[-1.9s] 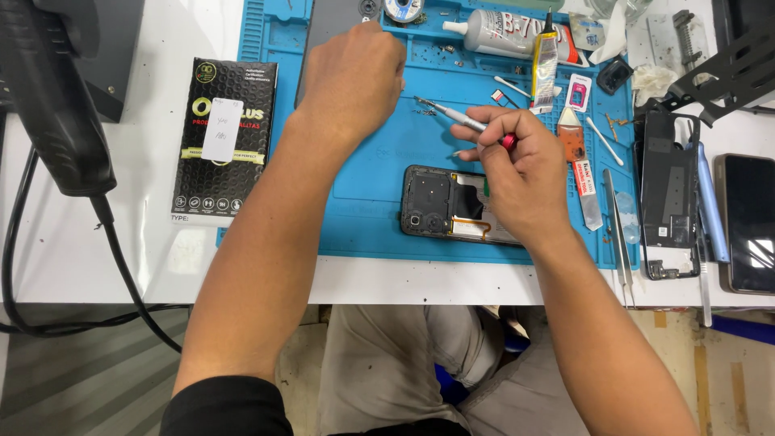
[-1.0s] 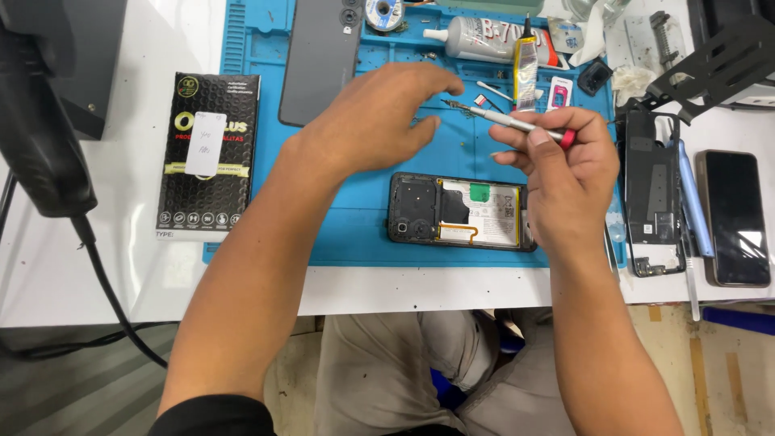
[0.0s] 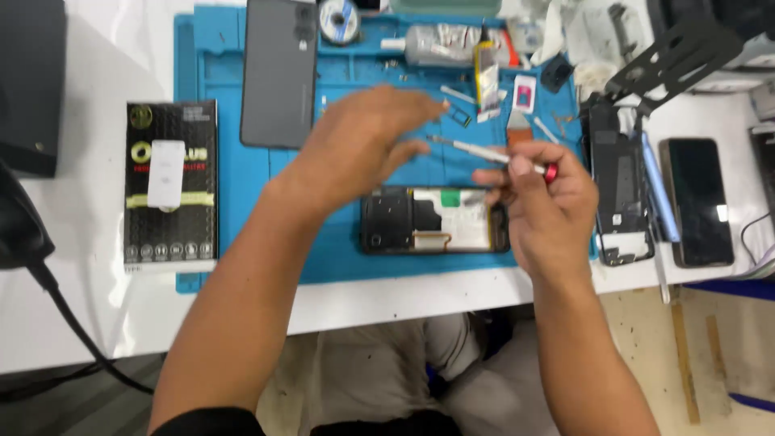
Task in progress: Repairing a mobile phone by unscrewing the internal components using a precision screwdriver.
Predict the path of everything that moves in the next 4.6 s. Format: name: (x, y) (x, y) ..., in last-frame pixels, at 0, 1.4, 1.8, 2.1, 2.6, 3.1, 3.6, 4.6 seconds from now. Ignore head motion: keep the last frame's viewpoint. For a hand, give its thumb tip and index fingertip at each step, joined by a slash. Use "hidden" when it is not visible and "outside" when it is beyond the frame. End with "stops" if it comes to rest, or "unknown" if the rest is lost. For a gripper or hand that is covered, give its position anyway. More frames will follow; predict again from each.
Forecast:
silver precision screwdriver with red cap: (494, 155) (489, 140) (531, 181) (544, 195) (537, 197) (543, 199) (520, 202) (535, 211)
left hand: (427, 143)/(443, 118) (425, 119)/(437, 81) (460, 171)/(469, 159) (463, 195)/(472, 183) (451, 183)/(449, 166) (461, 188)/(464, 181) (435, 174)/(441, 177) (445, 190)/(466, 169)
right hand: (521, 163)/(521, 153) (509, 139)/(505, 129) (557, 179)/(555, 168) (568, 195)/(577, 181) (551, 204)/(570, 181) (558, 202)/(580, 185) (537, 208)/(565, 189) (558, 213)/(590, 198)

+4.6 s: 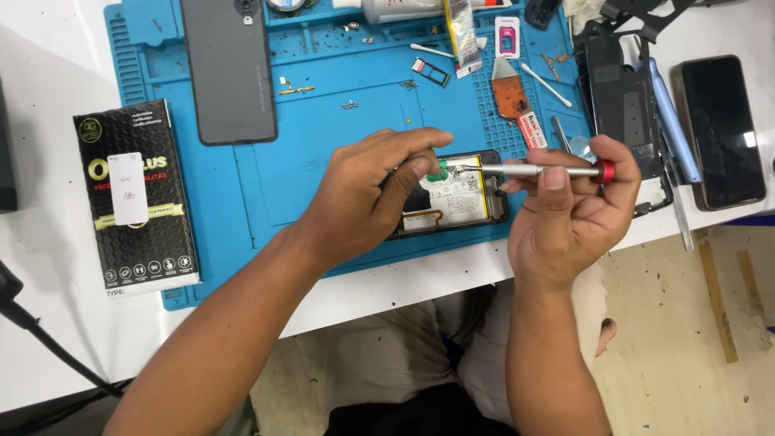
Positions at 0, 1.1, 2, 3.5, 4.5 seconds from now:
silver precision screwdriver with red cap: (533, 171) (535, 176) (566, 128) (551, 119) (546, 122)
left hand: (425, 163)/(447, 135) (438, 175)/(458, 139) (452, 220)/(445, 187) (451, 223)/(441, 193) (451, 223)/(443, 194)
right hand: (558, 169)/(594, 147) (536, 177)/(615, 141) (562, 125)/(631, 74) (511, 122)/(570, 80) (521, 125)/(572, 75)

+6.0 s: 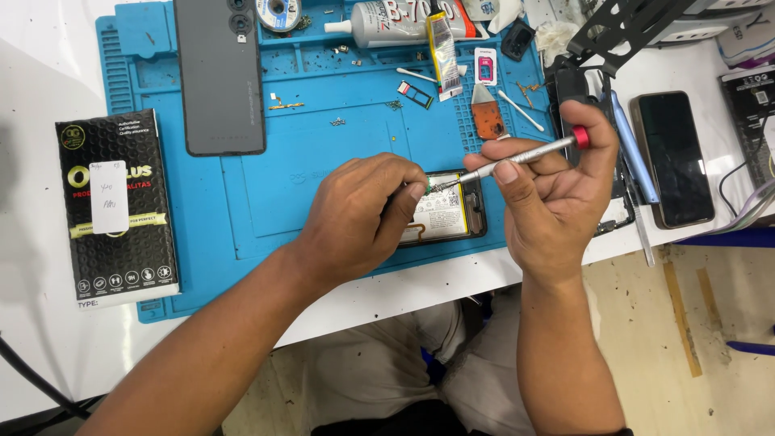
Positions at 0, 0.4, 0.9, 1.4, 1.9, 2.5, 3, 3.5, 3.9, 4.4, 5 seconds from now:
silver precision screwdriver with red cap: (515, 160) (512, 162) (522, 162) (520, 163) (516, 166) (538, 168) (541, 169) (550, 170) (538, 171) (588, 161) (549, 155)
left hand: (417, 185)/(418, 193) (420, 188)/(417, 197) (410, 187)/(410, 198) (412, 189)/(416, 198) (417, 188)/(417, 199) (418, 192)/(411, 192) (415, 190)/(409, 190) (399, 198)/(392, 190) (402, 218)/(385, 201) (448, 230)/(435, 190) (443, 226)/(432, 185)
right hand: (506, 165)/(565, 110) (499, 168)/(552, 115) (514, 162)/(576, 117) (513, 165)/(573, 119) (511, 169)/(566, 125) (527, 175)/(564, 122) (524, 173)/(567, 120) (533, 174)/(573, 124) (520, 178)/(556, 129) (567, 154)/(643, 122) (528, 148)/(591, 112)

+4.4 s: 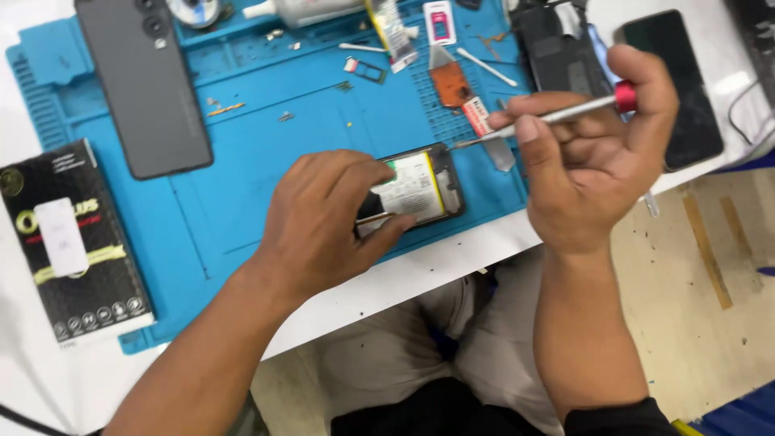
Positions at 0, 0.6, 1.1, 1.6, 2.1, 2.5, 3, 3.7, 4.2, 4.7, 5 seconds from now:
silver precision screwdriver with red cap: (551, 117) (505, 117) (489, 119) (492, 110) (482, 107) (488, 109) (484, 110) (477, 132) (461, 143) (493, 132) (496, 135)
left hand: (411, 216)/(388, 174) (401, 213)/(380, 171) (405, 216)/(382, 172) (406, 219)/(384, 174) (402, 218)/(380, 175) (403, 218)/(382, 177) (400, 214)/(383, 177) (391, 202)/(384, 184) (373, 198)/(381, 201) (384, 203)/(373, 207) (380, 192)/(380, 184)
right hand: (526, 112)/(610, 60) (483, 110)/(545, 57) (469, 122)/(518, 66) (451, 105)/(513, 65) (468, 113)/(504, 47) (455, 102)/(514, 61) (465, 119)/(504, 49) (453, 133)/(513, 63) (434, 147)/(489, 80) (469, 130)/(537, 63) (471, 137)/(540, 76)

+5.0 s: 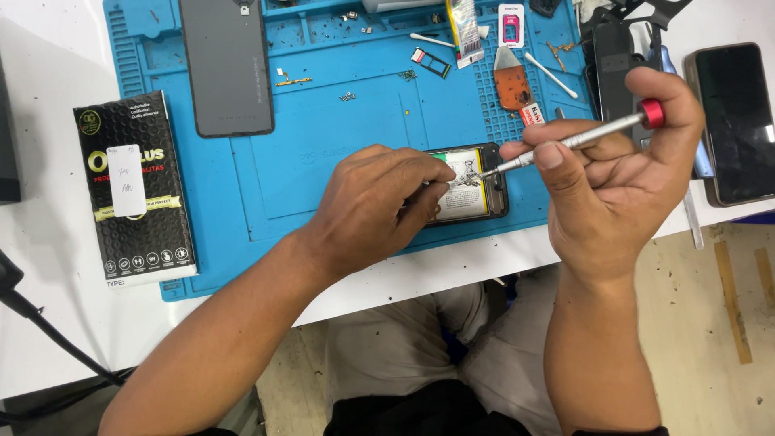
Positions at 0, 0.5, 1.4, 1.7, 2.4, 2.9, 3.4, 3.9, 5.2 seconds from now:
silver precision screwdriver with red cap: (574, 140) (556, 144) (574, 140) (564, 140) (552, 137) (554, 139) (547, 140) (558, 137) (563, 149)
left hand: (443, 184)/(445, 175) (442, 184)/(446, 174) (438, 192)/(449, 158) (441, 192)/(451, 158) (442, 192)/(451, 159) (444, 196)/(452, 157) (442, 195)/(454, 157) (443, 196)/(455, 157) (456, 192)/(461, 173)
right hand: (548, 140)/(630, 88) (527, 141)/(610, 92) (546, 137)/(629, 78) (541, 139)/(612, 81) (536, 152)/(577, 85) (506, 156)/(570, 109) (534, 149)/(572, 91) (533, 147)/(579, 89) (544, 158)/(567, 104)

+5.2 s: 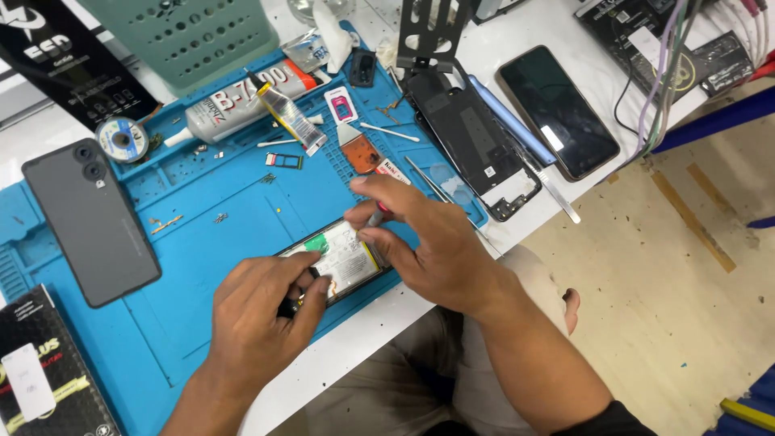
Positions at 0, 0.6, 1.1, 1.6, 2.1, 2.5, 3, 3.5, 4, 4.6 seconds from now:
silver precision screwdriver with red cap: (375, 218) (362, 239) (361, 239) (362, 238) (363, 235) (369, 232) (363, 231) (368, 236) stops
left hand: (325, 275)/(318, 260) (330, 280)/(328, 269) (326, 277)/(319, 270) (315, 278)/(311, 272) (307, 280)/(303, 274) (275, 277)/(293, 287) (275, 283)/(297, 288) (283, 282)/(299, 290) (274, 271)/(271, 307) (272, 282)/(267, 318)
right hand: (366, 230)/(359, 185) (346, 264)/(351, 199) (347, 256)/(350, 203) (347, 260)/(360, 196) (347, 259)/(365, 193) (360, 242)/(392, 180) (352, 242)/(388, 183) (352, 252)/(381, 185) (355, 252)/(381, 185) (354, 256)/(384, 193)

